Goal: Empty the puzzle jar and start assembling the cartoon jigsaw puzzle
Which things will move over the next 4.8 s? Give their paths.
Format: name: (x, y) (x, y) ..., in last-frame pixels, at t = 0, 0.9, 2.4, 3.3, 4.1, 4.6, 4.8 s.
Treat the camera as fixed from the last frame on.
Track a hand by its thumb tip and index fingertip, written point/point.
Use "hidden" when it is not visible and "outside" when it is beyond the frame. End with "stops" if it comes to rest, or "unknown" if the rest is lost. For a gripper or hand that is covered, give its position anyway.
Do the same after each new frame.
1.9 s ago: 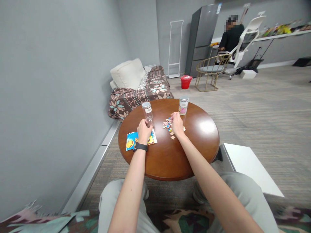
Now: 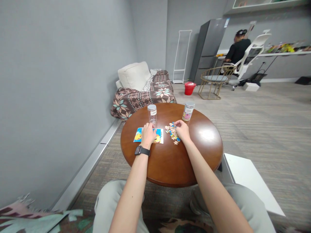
left hand: (154, 130)/(155, 129) (159, 131)/(160, 131) (164, 134)/(165, 130) (166, 134)/(167, 132) stops
right hand: (177, 129)/(175, 125) (176, 127)/(174, 125) (172, 133)/(171, 130) (175, 131)/(173, 131) (177, 132)/(175, 133) (172, 135)/(171, 133) (173, 134)/(173, 132)

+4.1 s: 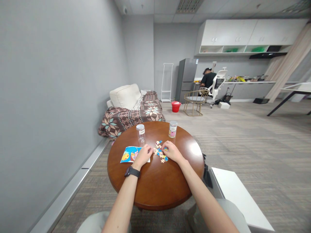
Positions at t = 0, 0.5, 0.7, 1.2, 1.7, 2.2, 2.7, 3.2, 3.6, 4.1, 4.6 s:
left hand: (153, 149)/(153, 153) (152, 150)/(154, 151) (153, 150)/(154, 152) (156, 154)/(156, 156) (156, 152)/(156, 154) (156, 152)/(155, 155) (158, 156)/(157, 152) (155, 154)/(156, 151) (156, 154)/(155, 154) (153, 150)/(154, 149) (154, 151)/(155, 149)
right hand: (164, 150)/(163, 151) (160, 153)/(159, 151) (161, 152)/(160, 150) (164, 146)/(161, 146) (164, 147)/(161, 145) (166, 144)/(164, 145) (166, 149)/(164, 146) (165, 148)/(163, 146) (167, 145)/(166, 145) stops

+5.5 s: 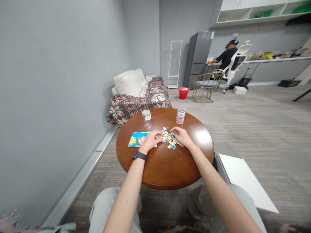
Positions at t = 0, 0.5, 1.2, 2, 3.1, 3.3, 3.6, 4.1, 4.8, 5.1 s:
left hand: (163, 140)/(163, 136) (156, 140)/(161, 136) (159, 141)/(163, 137) (164, 145)/(165, 138) (163, 144)/(166, 138) (163, 144)/(166, 138) (161, 143)/(165, 138) (158, 143)/(164, 139) (164, 144)/(166, 138) (165, 143)/(164, 137)

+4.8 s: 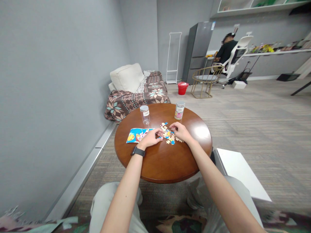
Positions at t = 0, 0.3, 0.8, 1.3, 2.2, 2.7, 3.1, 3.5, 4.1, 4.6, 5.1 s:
left hand: (162, 140)/(164, 134) (163, 138)/(163, 133) (161, 136)/(162, 133) (155, 137)/(163, 132) (161, 135)/(161, 133) (157, 138)/(162, 133) (158, 138)/(163, 133) (159, 137)/(163, 133) (165, 136)/(164, 135) (165, 136)/(164, 135) (156, 131)/(156, 132)
right hand: (174, 130)/(170, 129) (174, 129)/(170, 128) (173, 128)/(170, 127) (169, 128)/(170, 128) (171, 129)/(169, 130) (172, 133)/(168, 133) (170, 134)/(168, 133) (173, 129)/(171, 128) (166, 135)/(167, 134) (166, 135)/(167, 134) (171, 126)/(171, 128)

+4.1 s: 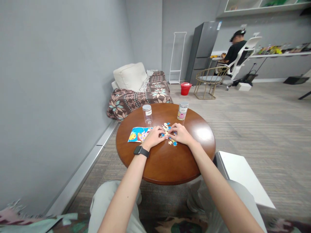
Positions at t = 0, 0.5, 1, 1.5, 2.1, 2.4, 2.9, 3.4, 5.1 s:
left hand: (166, 137)/(166, 136) (167, 136)/(166, 136) (158, 131)/(158, 132) (162, 134)/(163, 134) (164, 135)/(165, 132) (164, 135)/(164, 134) (164, 135)/(163, 135) (159, 132)/(161, 133) (158, 133)/(160, 131)
right hand: (167, 135)/(168, 135) (167, 136)/(169, 135) (173, 127)/(174, 128) (169, 132)/(169, 133) (167, 136)/(166, 134) (167, 136)/(166, 135) (168, 136)/(168, 135) (170, 136)/(170, 135) unknown

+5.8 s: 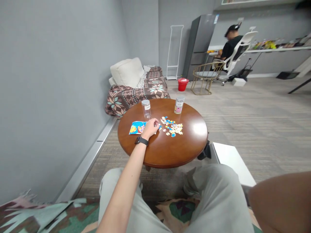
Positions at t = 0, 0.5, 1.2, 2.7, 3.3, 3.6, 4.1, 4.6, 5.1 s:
left hand: (157, 125)/(158, 124) (159, 126)/(160, 125) (160, 126)/(161, 125) (159, 123)/(161, 123) (161, 124)/(163, 124) (162, 126)/(165, 126) stops

